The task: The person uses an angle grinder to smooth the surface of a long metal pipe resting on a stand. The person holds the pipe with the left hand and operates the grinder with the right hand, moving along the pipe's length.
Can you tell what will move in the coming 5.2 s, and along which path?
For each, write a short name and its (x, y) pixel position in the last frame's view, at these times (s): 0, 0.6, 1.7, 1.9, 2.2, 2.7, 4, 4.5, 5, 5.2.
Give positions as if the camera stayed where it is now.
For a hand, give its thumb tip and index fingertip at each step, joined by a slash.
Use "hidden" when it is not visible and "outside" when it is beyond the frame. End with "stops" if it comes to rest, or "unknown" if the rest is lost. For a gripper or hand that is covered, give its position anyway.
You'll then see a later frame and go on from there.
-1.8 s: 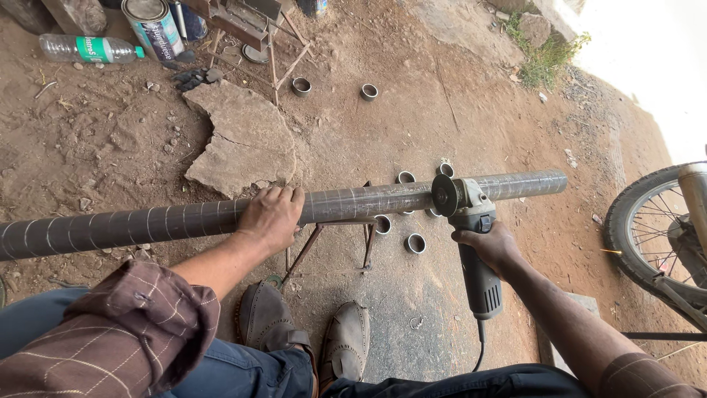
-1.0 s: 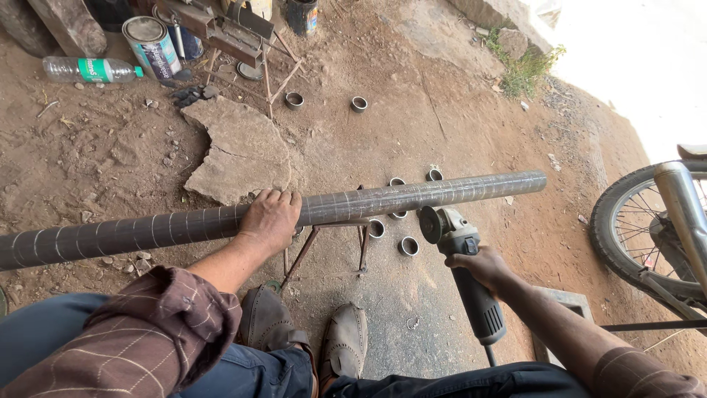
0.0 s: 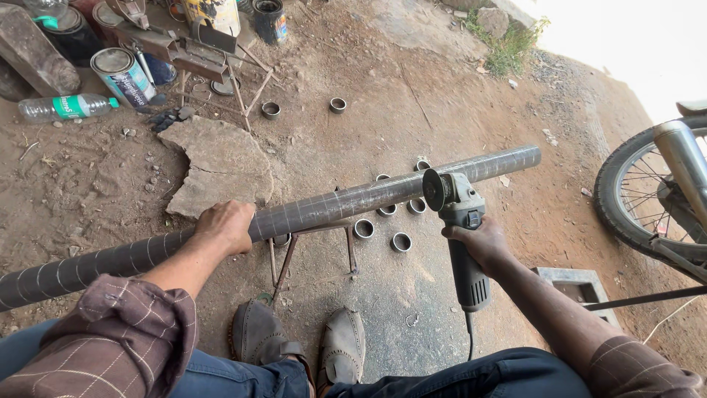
left hand: (240, 241)/(245, 223) (248, 247)/(249, 220) (274, 235)/(263, 219) (275, 238)/(265, 219) (276, 241)/(264, 212) (278, 238)/(269, 214) (281, 239)/(270, 208) (277, 239)/(271, 209) (276, 240)/(267, 218) (281, 241)/(272, 200)

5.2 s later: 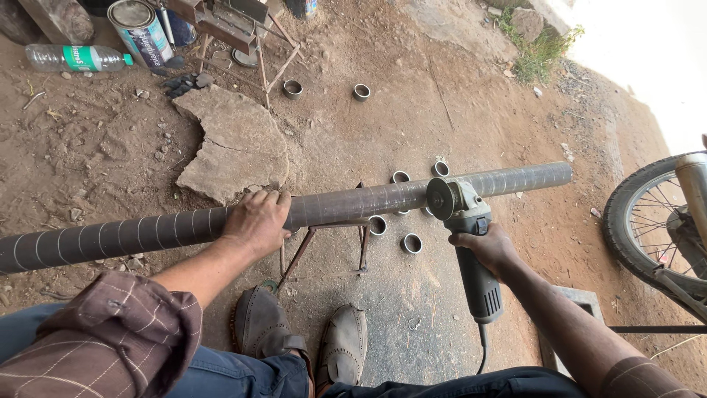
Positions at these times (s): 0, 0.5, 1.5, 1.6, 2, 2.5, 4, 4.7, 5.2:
left hand: (289, 235)/(284, 191) (289, 233)/(287, 190) (284, 233)/(275, 211) (287, 233)/(280, 198) (281, 235)/(277, 208) (283, 230)/(275, 209) (285, 233)/(276, 203) (285, 236)/(280, 196) (286, 229)/(280, 212)
right hand: (453, 243)/(461, 241) (454, 242)/(462, 239) (449, 244)/(459, 239) (450, 244)/(460, 241) (447, 245)/(456, 241) (449, 244)/(458, 242) (449, 241)/(459, 238) (447, 252)/(457, 249) (462, 253)/(470, 251)

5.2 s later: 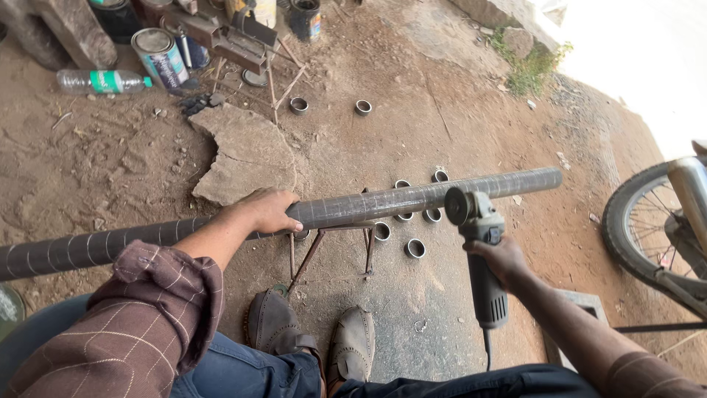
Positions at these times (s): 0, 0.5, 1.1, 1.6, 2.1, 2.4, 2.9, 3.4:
long metal pipe with chalk marks: (328, 212) (323, 218) (318, 219) (334, 211) (340, 210) stops
left hand: (300, 229)/(295, 214) (266, 257)/(264, 213) (244, 241)/(254, 223) (257, 245)/(269, 217) (262, 244)/(272, 221) (261, 241)/(273, 216) (262, 241)/(273, 218) (275, 238)/(278, 214)
right hand: (467, 251)/(475, 250) (474, 245)/(486, 242) (467, 248)/(480, 244) (465, 245)/(468, 238) (461, 243)/(467, 238) (456, 247)/(462, 243) stops

